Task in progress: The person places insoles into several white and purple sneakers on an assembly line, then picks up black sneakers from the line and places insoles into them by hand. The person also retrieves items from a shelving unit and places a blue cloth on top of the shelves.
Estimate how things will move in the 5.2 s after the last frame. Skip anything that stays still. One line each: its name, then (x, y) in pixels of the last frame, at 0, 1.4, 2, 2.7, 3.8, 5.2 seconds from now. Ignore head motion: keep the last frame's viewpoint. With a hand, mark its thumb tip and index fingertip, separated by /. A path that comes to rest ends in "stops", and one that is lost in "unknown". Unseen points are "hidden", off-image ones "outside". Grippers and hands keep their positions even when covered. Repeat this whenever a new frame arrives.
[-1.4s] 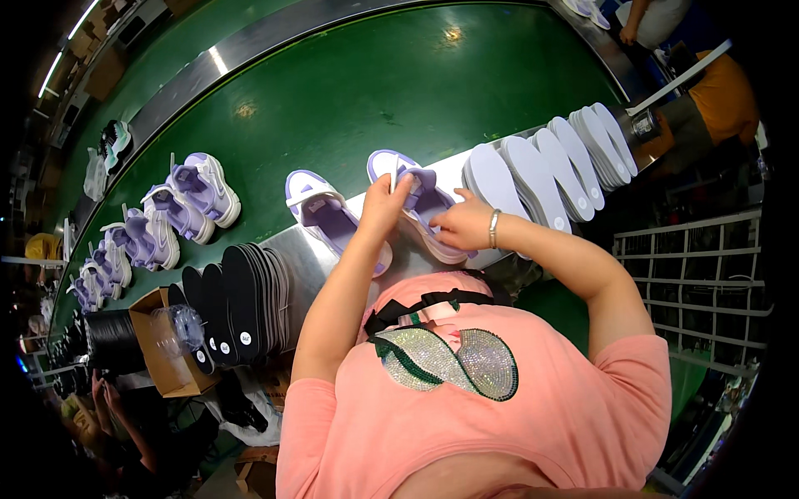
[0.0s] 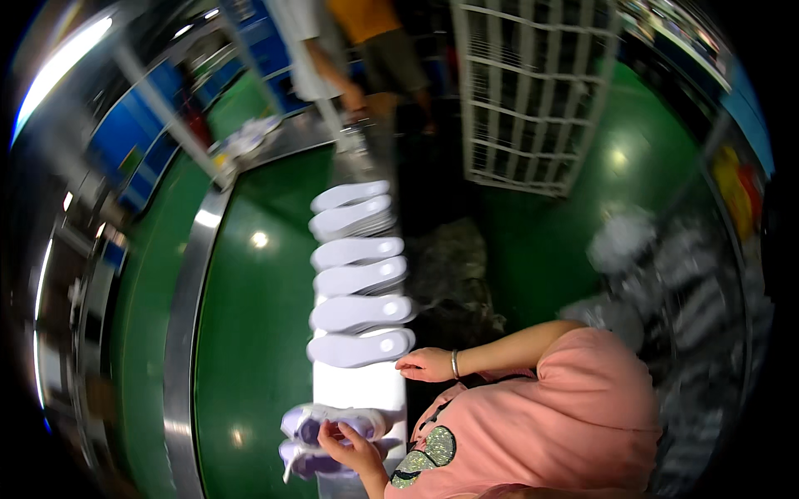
stack of white insoles: hidden hidden hidden hidden (635, 215) (348, 278)
left hand: (343, 426)/(329, 423) (699, 326)/(712, 325) (593, 313)/(592, 304) (526, 347)/(526, 338) (638, 232)/(629, 229) (339, 281)/(341, 281)
right hand: (404, 375)/(399, 369) (611, 321)/(607, 324) (687, 243)/(693, 231) (683, 242)/(682, 234) (659, 255)/(651, 246) (589, 249)/(582, 249)

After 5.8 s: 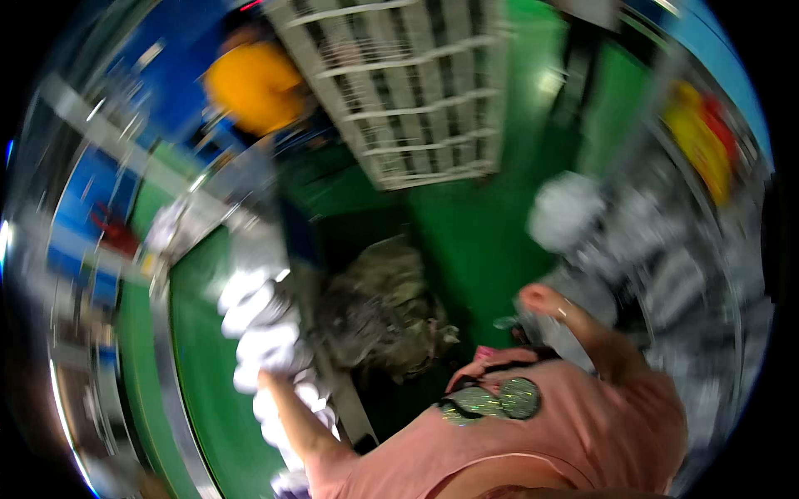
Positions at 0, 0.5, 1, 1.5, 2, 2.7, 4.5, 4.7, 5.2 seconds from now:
stack of white insoles: hidden hidden hidden hidden (580, 274) (376, 372) (254, 337) (242, 356) (242, 356)
left hand: (267, 344)/(265, 343) (284, 319)/(265, 320) (356, 313)/(332, 311) (400, 302)/(378, 294) (574, 308)/(564, 252) (392, 339)/(390, 327) (337, 439)/(328, 445) (336, 440)/(326, 446) (343, 439)/(327, 442)
right hand: (524, 298)/(521, 297) (632, 233)/(631, 224) (656, 222)/(669, 209) (669, 224)/(674, 212) (623, 253)/(611, 240) (432, 339)/(419, 303) (276, 321)/(276, 304) (273, 326)/(269, 313) (440, 354)/(441, 347)

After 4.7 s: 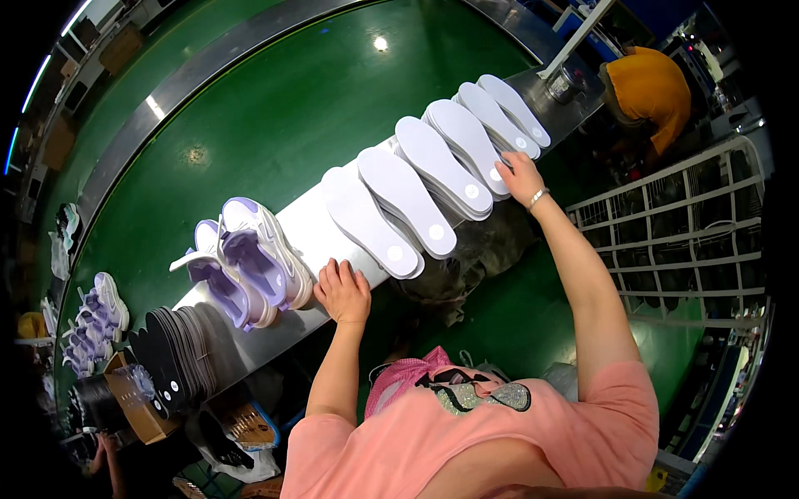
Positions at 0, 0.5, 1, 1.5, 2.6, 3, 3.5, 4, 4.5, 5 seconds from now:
stack of white insoles: hidden hidden hidden hidden hidden hidden (538, 484) (498, 298) (349, 204) hidden
left hand: (357, 275)/(343, 264) (365, 285)/(356, 268) (488, 317)/(485, 313) (475, 355)/(472, 352) (474, 405)/(470, 392) (483, 414)/(482, 404) (530, 493)/(544, 483) (493, 295)/(486, 273) (337, 200)/(303, 191) (493, 211)/(476, 175)
right hand: (496, 169)/(503, 158) (497, 360)/(498, 355) (499, 482)/(498, 480) outside outside outside outside/(567, 496) (589, 364)/(603, 344) (525, 372)/(531, 359) (569, 403)/(573, 396)

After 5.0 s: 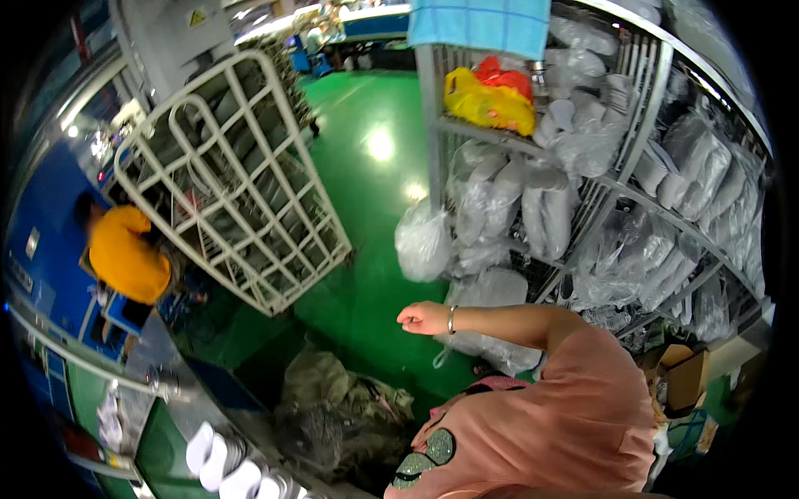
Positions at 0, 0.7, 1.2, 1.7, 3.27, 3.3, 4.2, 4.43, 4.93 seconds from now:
blue checked towel: (479, 22) (481, 14) (595, 249) (671, 255) (541, 205) (541, 208) (503, 52) outside (516, 31)
left hand: (270, 475)/(252, 494) (361, 355)/(324, 368) (567, 298)/(546, 248) (576, 319)/(571, 284) (563, 209)/(522, 184) (556, 213)/(527, 191) outside outside outside
right hand: (402, 328)/(398, 319) (520, 21)/(505, 12) (570, 267)/(542, 265) (590, 327)/(565, 341) (565, 162)/(564, 165) (569, 163)/(567, 166) outside outside outside

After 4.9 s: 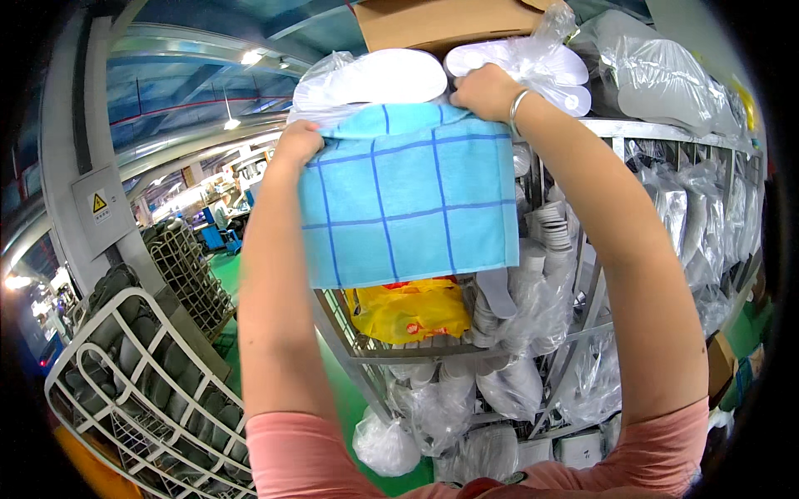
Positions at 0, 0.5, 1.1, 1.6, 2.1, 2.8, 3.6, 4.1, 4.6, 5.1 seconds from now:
left hand: (314, 144)/(317, 141) (361, 127)/(344, 138) (345, 331)/(327, 311) outside unknown
right hand: (475, 106)/(474, 103) (429, 122)/(439, 122) (521, 412)/(512, 399) (651, 428)/(635, 469) unknown

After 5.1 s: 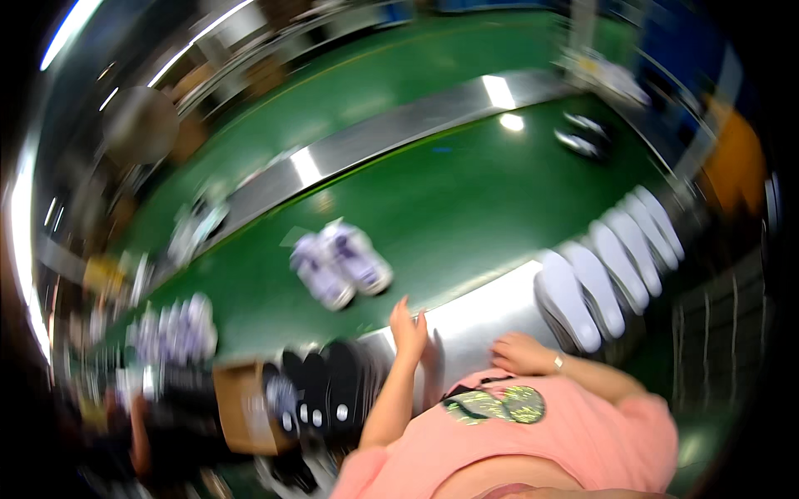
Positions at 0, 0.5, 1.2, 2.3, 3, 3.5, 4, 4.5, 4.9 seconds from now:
blue stool with cardboard seat: hidden hidden hidden (365, 458) (401, 458) (405, 461) (395, 462) (409, 466) (403, 473)
left hand: (421, 312)/(404, 298) (457, 358)/(448, 343) (432, 397)/(433, 388) (424, 442)/(421, 439) (462, 441)/(457, 441) (458, 431)/(457, 430) (421, 439)/(404, 438) (444, 439)/(442, 438) (438, 438)/(432, 441)
right hand: (498, 363)/(496, 354) (490, 376)/(490, 367) (498, 355)/(499, 335) (504, 351)/(503, 331) (518, 344)/(508, 329) (508, 338)/(500, 328) (496, 335)/(489, 325) (491, 336)/(484, 325) (493, 344)/(486, 333)

